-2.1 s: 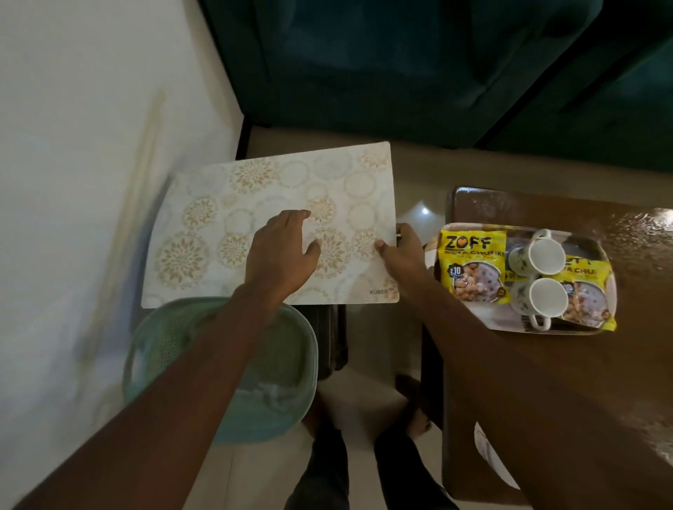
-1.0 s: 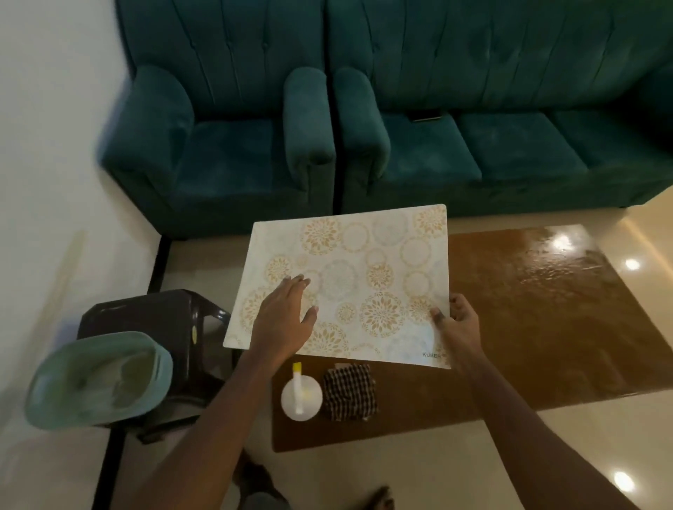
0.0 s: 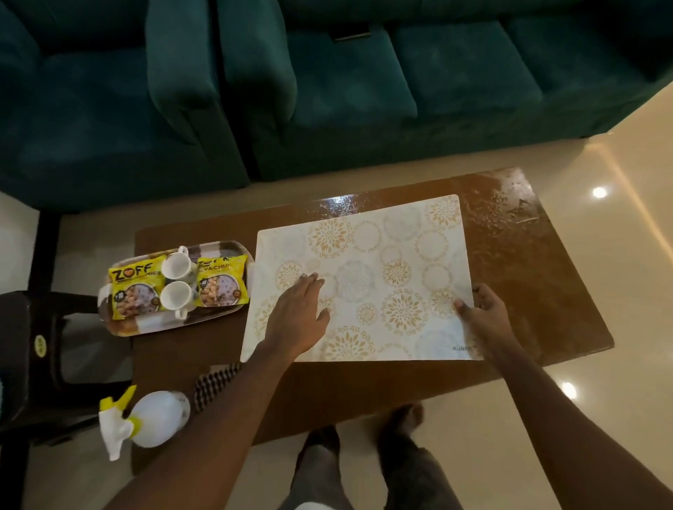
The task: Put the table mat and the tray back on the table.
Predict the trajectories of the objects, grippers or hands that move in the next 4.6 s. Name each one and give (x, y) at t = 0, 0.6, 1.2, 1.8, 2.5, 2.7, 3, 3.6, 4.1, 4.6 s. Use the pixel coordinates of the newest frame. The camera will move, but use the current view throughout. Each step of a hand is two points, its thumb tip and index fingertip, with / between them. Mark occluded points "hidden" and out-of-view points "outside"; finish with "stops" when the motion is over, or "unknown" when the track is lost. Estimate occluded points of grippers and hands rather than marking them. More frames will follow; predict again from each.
white floral table mat: (360, 284) (376, 290) (377, 286) (382, 280) stops
tray with mugs and yellow packets: (177, 287) (177, 287) (177, 287) (177, 287) (177, 287) (177, 287) (177, 287) (194, 285) (260, 279) (372, 276)
left hand: (328, 305)/(321, 273) (361, 302)/(340, 277) (367, 303)/(334, 271) (372, 297)/(340, 266) (345, 282)/(323, 262) (306, 289)/(288, 275) (253, 300)/(236, 290) (228, 303)/(210, 296) (250, 278)/(236, 272) (328, 282)/(308, 271)
right hand: (453, 302)/(456, 297) (450, 289)/(456, 280) (411, 282)/(415, 257) (416, 277)/(420, 254) (383, 274)/(384, 252) (342, 273)/(343, 257) (280, 272)/(279, 265) (264, 262)/(263, 269) (336, 251)/(330, 262) (441, 257)/(431, 262)

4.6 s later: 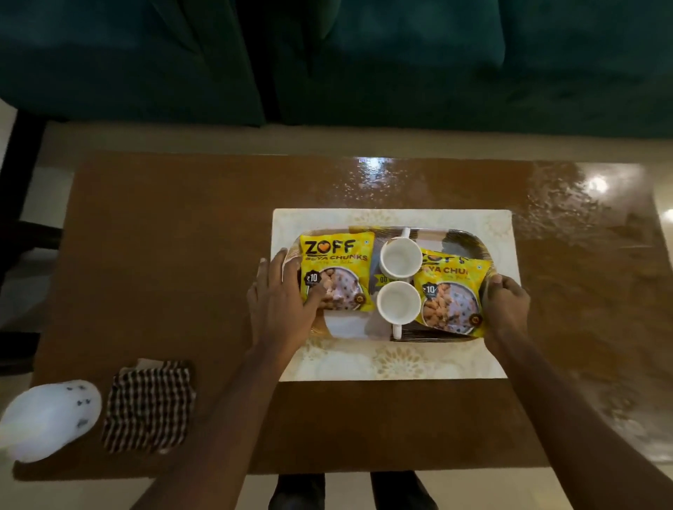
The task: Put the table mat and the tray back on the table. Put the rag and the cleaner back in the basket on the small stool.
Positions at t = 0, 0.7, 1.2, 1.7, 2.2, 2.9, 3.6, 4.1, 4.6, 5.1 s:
tray with mugs and yellow packets: (388, 284) (408, 286) (403, 278) stops
left hand: (321, 281)/(297, 257) (368, 285)/(335, 256) (390, 296)/(367, 251) (383, 299)/(357, 255) (383, 310)/(357, 267) (355, 352)/(320, 289) outside unknown
right hand: (496, 277)/(479, 280) (510, 283)/(496, 282) (452, 284)/(454, 259) (442, 272)/(435, 257) (454, 284)/(462, 256) (441, 321)/(442, 282) outside/(263, 426) outside outside outside

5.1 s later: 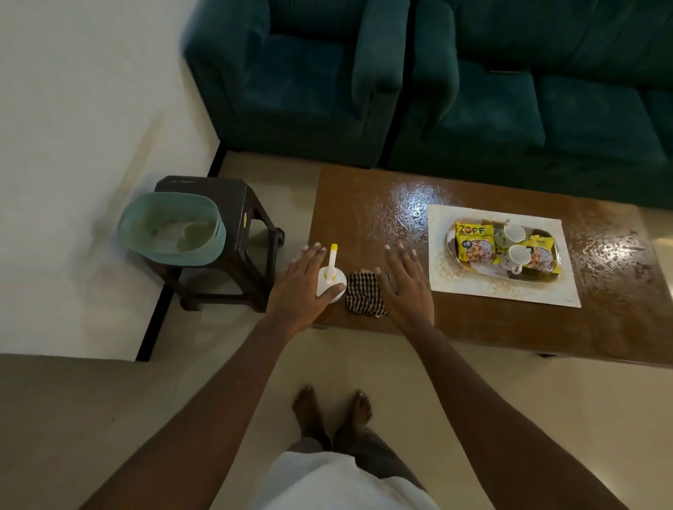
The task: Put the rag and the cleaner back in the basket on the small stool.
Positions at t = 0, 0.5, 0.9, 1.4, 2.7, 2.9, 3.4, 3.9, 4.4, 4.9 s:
white and yellow spray bottle: (331, 280) (331, 280) (333, 280) (329, 295) (194, 283) (144, 276) (98, 230) (114, 201) (153, 213) (159, 229)
black checkered rag: (365, 293) (365, 293) (367, 291) (372, 311) (243, 244) (200, 233) (157, 203) (167, 193) (187, 212) (197, 231)
left hand: (342, 283)/(320, 245) (344, 296)/(324, 253) (347, 280)/(329, 250) (341, 291)/(326, 264) (198, 270)/(172, 233) (145, 261)/(121, 218) (88, 208)/(60, 170) (107, 179)/(89, 148) (151, 194)/(137, 174) (159, 215)/(150, 198)
right hand: (379, 269)/(389, 245) (370, 291)/(368, 273) (352, 292)/(361, 272) (358, 325)/(361, 304) (270, 265)/(237, 234) (228, 253)/(194, 221) (174, 216)/(154, 193) (180, 204)/(162, 184) (191, 220)/(184, 206) (190, 239)/(191, 221)

